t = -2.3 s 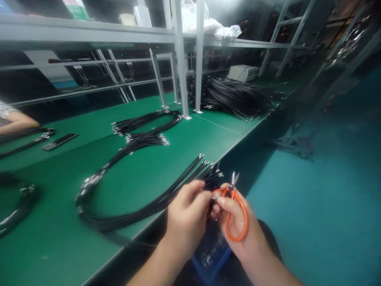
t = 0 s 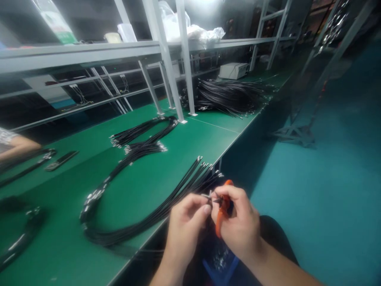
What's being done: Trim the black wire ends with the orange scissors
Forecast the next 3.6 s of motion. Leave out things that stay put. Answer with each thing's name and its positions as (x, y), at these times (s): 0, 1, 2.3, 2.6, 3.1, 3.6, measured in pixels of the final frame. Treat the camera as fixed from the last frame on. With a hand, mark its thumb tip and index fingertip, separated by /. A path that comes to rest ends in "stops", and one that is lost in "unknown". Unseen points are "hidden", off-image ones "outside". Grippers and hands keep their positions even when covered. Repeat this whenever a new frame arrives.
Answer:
orange-handled scissors: (224, 207) (226, 228) (232, 234) (242, 217) (233, 214) (235, 220)
right hand: (214, 204)/(216, 192) (205, 220)/(214, 217) (213, 233)/(222, 229) (219, 207)/(231, 200) (217, 204)/(226, 193) (221, 228)/(219, 218)

